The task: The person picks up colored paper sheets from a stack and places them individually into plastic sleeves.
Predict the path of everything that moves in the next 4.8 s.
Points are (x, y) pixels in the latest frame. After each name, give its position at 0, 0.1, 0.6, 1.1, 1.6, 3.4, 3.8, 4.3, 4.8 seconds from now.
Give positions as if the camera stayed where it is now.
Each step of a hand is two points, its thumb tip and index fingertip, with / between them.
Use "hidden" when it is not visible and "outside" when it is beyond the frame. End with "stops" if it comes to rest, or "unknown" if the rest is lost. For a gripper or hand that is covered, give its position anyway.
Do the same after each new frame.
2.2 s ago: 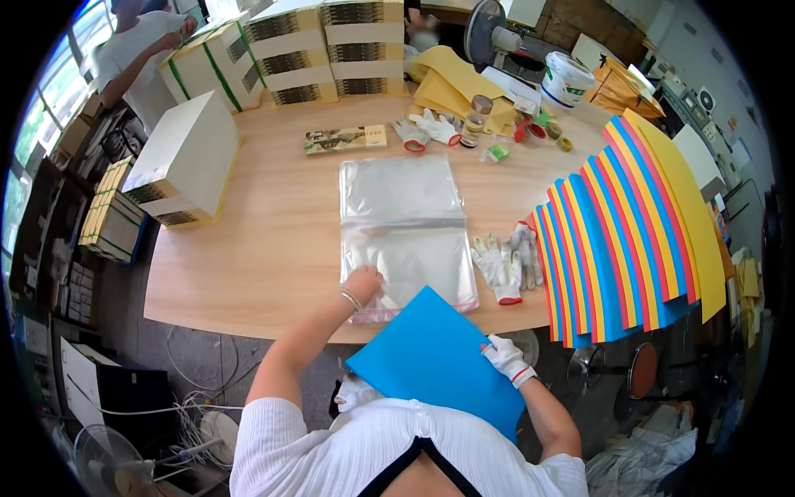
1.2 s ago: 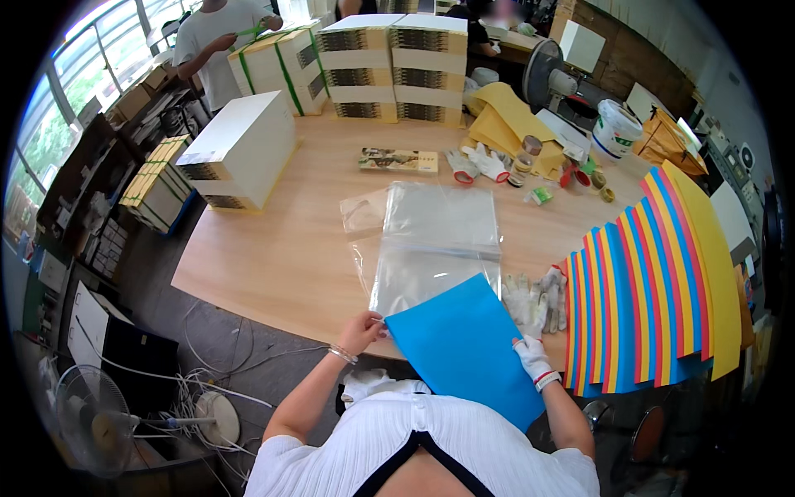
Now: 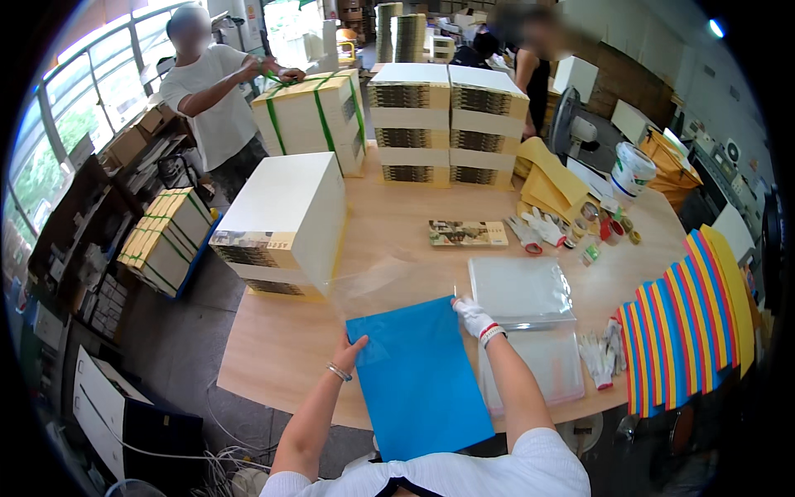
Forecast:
clear plastic sleeve: (391, 286) (397, 293) (407, 383) (406, 372) (408, 370) (424, 402) (423, 394) (415, 383) (412, 379)
left hand: (366, 337)/(359, 323) (365, 338)/(354, 327) (374, 405)/(368, 393) (368, 433)/(363, 418) (355, 440)/(355, 443) (344, 456)/(350, 450) (341, 437)/(343, 440) (332, 418)/(343, 424) (368, 432)/(387, 433)
right hand: (457, 302)/(459, 299) (444, 308)/(442, 310) (462, 400)/(459, 404) (463, 427)/(464, 423) (472, 438)/(471, 444) (471, 454)/(470, 449) (475, 433)/(473, 436) (467, 421)/(469, 422) (432, 305)/(429, 298)

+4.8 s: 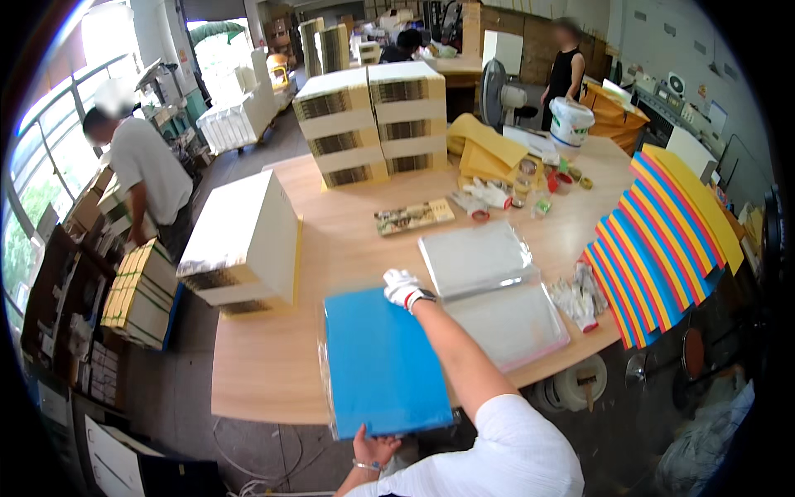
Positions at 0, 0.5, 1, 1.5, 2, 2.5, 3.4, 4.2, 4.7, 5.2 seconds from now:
bundle of blue paper sheets: (385, 360) (363, 350) (565, 288) stops
clear plastic sleeve: (385, 360) (357, 345) (565, 288) stops
bundle of yellow paper sheets: (702, 199) (702, 199) (702, 199) (702, 199) (702, 199) (688, 210) (684, 213) (720, 209) (722, 213) (723, 216)
left hand: (361, 425)/(383, 424) (361, 426)/(381, 423) (368, 413)/(375, 418) (529, 267)/(528, 265) (619, 145)/(614, 144) (615, 128)/(621, 139) (615, 131)/(619, 139) (700, 217)/(706, 210) (711, 266)/(721, 254) (709, 260)/(719, 254)
right hand: (393, 289)/(389, 283) (372, 292)/(376, 292) (448, 294)/(449, 290) (720, 283)/(730, 274) (739, 269)/(738, 261) (737, 237)/(730, 234) (734, 241)/(729, 237) (724, 257)/(728, 249) (721, 266)/(728, 260) (719, 275)/(727, 270)

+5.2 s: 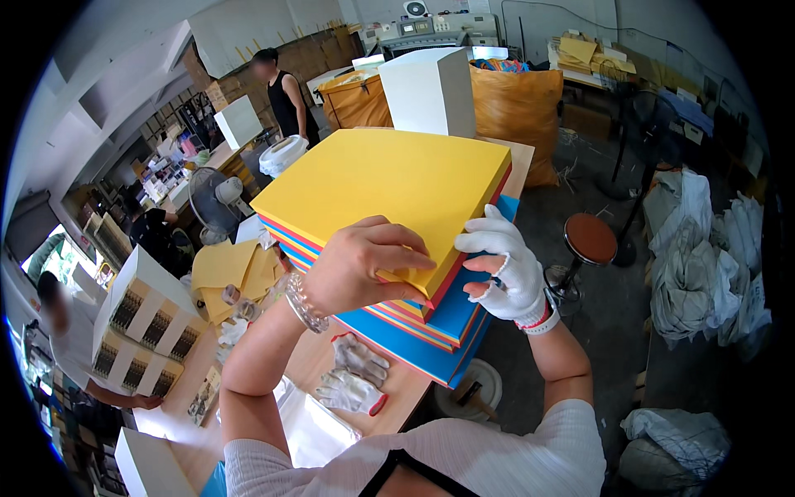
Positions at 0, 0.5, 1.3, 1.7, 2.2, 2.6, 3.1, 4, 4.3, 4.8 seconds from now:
bundle of yellow paper sheets: (388, 194) (383, 198) (382, 199) (381, 197) (364, 191) (350, 178) (369, 183) (374, 203) (325, 311) (370, 486)
left hand: (411, 293)/(426, 268) (411, 289)/(426, 267) (417, 291)/(424, 264) (420, 283)/(426, 249) (424, 280)/(424, 233) (401, 232)/(411, 192) (406, 283)/(390, 249) (298, 230)/(299, 218) (263, 385)/(249, 345) outside
right hand: (464, 284)/(473, 269) (469, 290)/(480, 272) (483, 293)/(491, 281) (493, 296)/(496, 274) (507, 247)/(476, 274) (502, 167)/(455, 189) (479, 166)/(471, 169) (533, 208)/(506, 197) (540, 360)/(526, 316) outside/(492, 478)

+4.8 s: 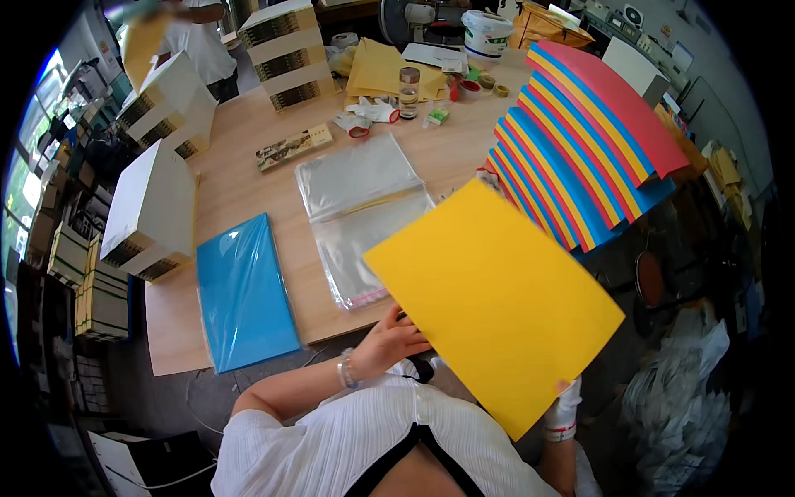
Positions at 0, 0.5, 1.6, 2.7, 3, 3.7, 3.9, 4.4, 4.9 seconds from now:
bundle of yellow paper sheets: (497, 298) (468, 345) (442, 292) (430, 272) (424, 282) (436, 290) (438, 288) (446, 287) (452, 275)
clear plastic sleeve: (369, 230) (380, 235) (362, 201) (352, 201) (354, 208) (360, 217) (361, 218) (375, 218) (388, 220)
left hand: (412, 327)/(418, 303) (361, 274)/(364, 266) (328, 250)/(323, 252) (396, 269)/(388, 257) (409, 283)/(404, 270) (390, 336)/(396, 336) (399, 270)/(392, 257) (401, 254)/(393, 236) (387, 294)/(377, 284)
right hand: (555, 381)/(563, 360) (532, 405)/(532, 385) (508, 345)/(501, 328) (496, 334)/(487, 321) (491, 338)/(484, 324) (495, 345)/(491, 331) (487, 349)/(484, 335) (492, 346)/(495, 328) (505, 333)/(503, 315)

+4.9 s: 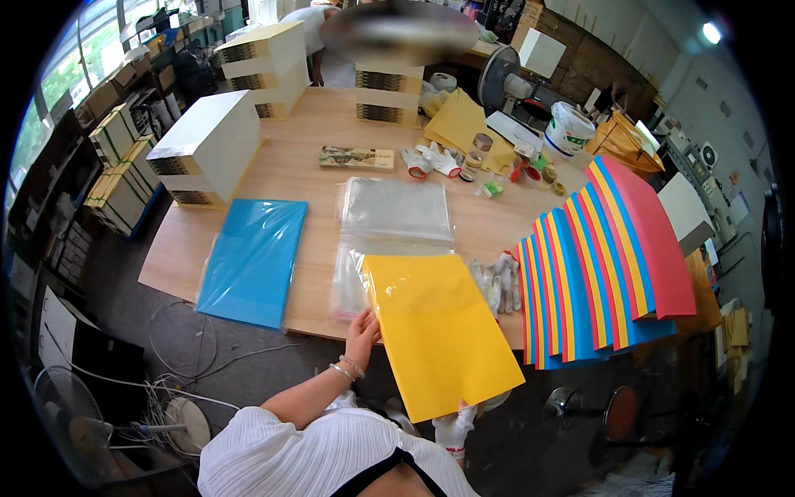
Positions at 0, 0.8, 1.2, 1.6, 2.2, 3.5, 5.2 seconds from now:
bundle of yellow paper sheets: (440, 332) (450, 332) (440, 336) (423, 304) (418, 286) (412, 291) (416, 293)
clear plastic sleeve: (407, 261) (434, 292) (438, 325) (421, 306) (417, 288) (409, 298) (414, 293)
left hand: (376, 321)/(372, 309) (423, 338)/(413, 313) (418, 405)/(428, 393) (400, 391)/(403, 388) (393, 394)/(385, 376) (335, 378)/(340, 379) (354, 340)/(360, 344)
right hand: (461, 400)/(467, 385) (471, 407)/(471, 393) (461, 408)/(462, 396) (421, 371)/(424, 365) (424, 357)/(419, 352) (497, 471)/(498, 461) (468, 342)/(470, 351)

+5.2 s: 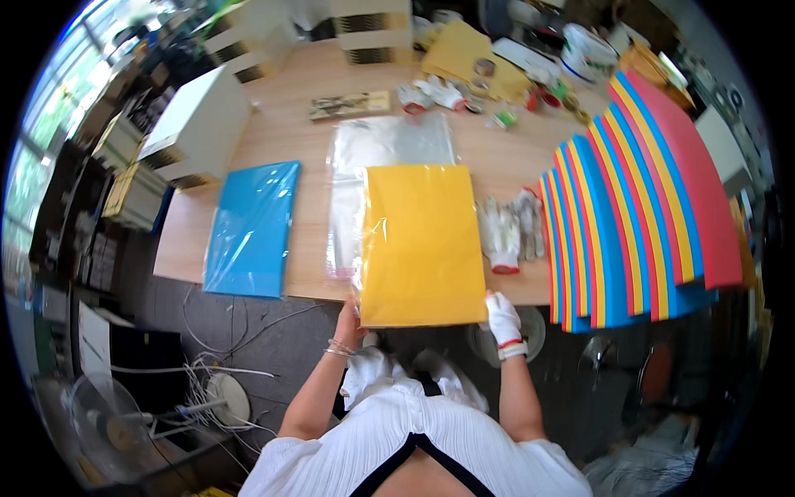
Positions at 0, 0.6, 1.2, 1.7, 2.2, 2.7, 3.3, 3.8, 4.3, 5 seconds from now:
bundle of yellow paper sheets: (422, 244) (304, 220) (255, 231) (250, 217) stops
clear plastic sleeve: (420, 244) (304, 220) (255, 231) (250, 217) stops
bundle of red paper sheets: (698, 171) (698, 171) (698, 171) (698, 171) (698, 171) (694, 146) (693, 144) (670, 179) (655, 202) (464, 343)
left hand: (360, 300)/(368, 303) (255, 280)/(258, 260) (229, 257)/(227, 248) (222, 229)/(212, 219) (370, 195)/(377, 176) (683, 171)/(676, 194) (706, 134)/(705, 145) (676, 127)/(675, 137) (621, 230)/(613, 187) (348, 365)/(383, 365)
right hand: (486, 296)/(490, 306) (378, 282)/(384, 281) (285, 263)/(303, 258) (393, 268)/(398, 265) (708, 309)/(729, 286) (745, 241)/(755, 232) (747, 290)/(735, 264) (724, 189)/(710, 193) (721, 228)/(716, 232) (496, 372)/(502, 368)

